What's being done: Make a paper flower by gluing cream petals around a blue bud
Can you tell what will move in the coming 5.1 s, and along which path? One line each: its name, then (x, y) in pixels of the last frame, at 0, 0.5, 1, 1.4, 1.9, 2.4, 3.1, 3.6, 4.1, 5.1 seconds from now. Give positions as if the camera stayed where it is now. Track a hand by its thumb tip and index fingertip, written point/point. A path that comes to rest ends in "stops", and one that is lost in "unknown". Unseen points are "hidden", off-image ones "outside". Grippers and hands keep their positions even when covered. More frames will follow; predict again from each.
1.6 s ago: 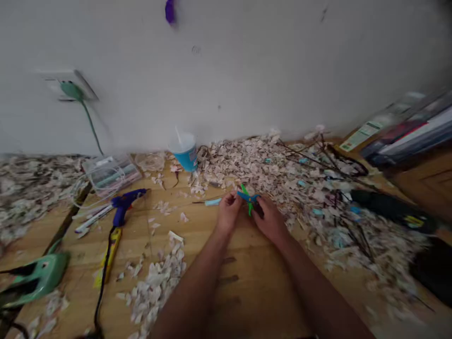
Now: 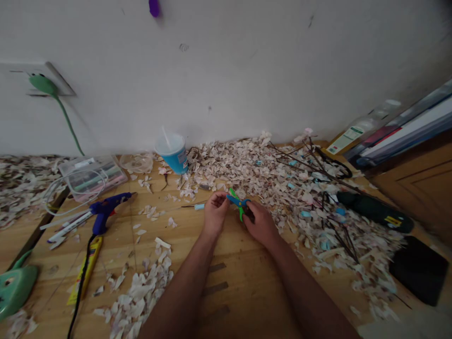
left hand: (232, 197)/(227, 196) (233, 198)/(228, 196) (234, 199)/(231, 196) (235, 200)/(232, 199) stops

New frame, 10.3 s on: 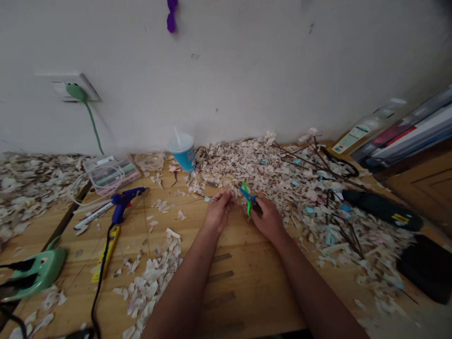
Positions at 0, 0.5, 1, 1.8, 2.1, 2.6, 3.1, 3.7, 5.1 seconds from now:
left hand: (231, 192)/(229, 194) (230, 192)/(231, 193) (237, 196)/(235, 195) stops

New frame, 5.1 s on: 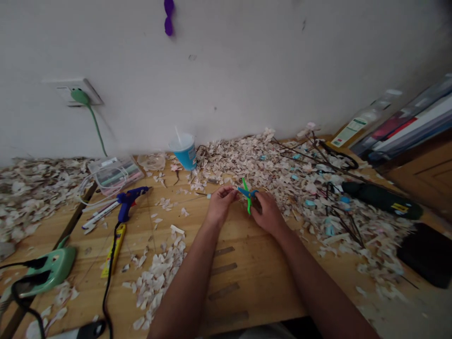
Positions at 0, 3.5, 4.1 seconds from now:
blue and green scissors: (249, 195) (317, 232) (285, 225)
black smartphone: hidden (296, 203) (240, 198)
left hand: (237, 190)/(235, 189) (250, 201)/(273, 199) (226, 188)/(249, 190)
right hand: (248, 203)/(252, 197) (278, 236)/(290, 218) (267, 228)/(279, 219)

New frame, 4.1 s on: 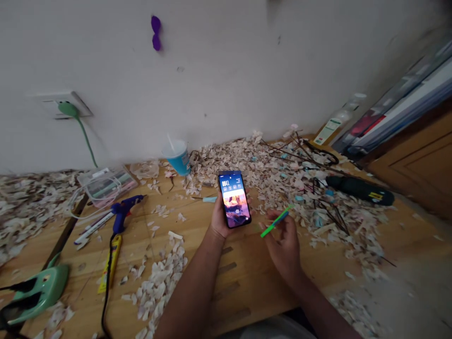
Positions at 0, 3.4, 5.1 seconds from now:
blue and green scissors: (278, 220) (265, 228) (265, 229)
black smartphone: (234, 199) hidden (170, 181)
right hand: (262, 226)/(272, 216) (257, 233)/(262, 226) (255, 235)/(260, 227)

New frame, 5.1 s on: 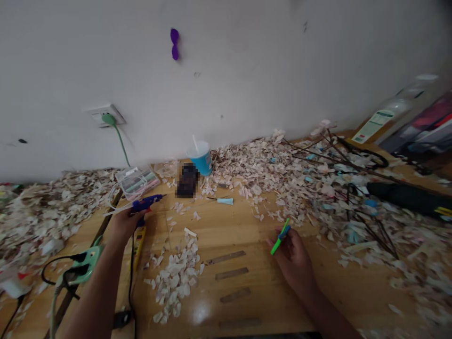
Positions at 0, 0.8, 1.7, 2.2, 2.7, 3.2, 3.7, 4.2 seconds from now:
blue and green scissors: (281, 236) (282, 237) hidden hidden (297, 241) stops
blue hot glue gun: (143, 205) (146, 206) (120, 204) (253, 300) (275, 248) (286, 241) (293, 242) (272, 259)
blue paper bud on a twig: (223, 201) (223, 201) (223, 201) (223, 201) (223, 201) (223, 201) (219, 191) (243, 222)
left hand: (146, 210)/(145, 210) (142, 221)/(125, 216) (128, 213)/(122, 217) outside/(233, 320) (267, 276)/(266, 254) (211, 199)/(215, 196) (210, 196)/(210, 197) (240, 240)/(238, 239)

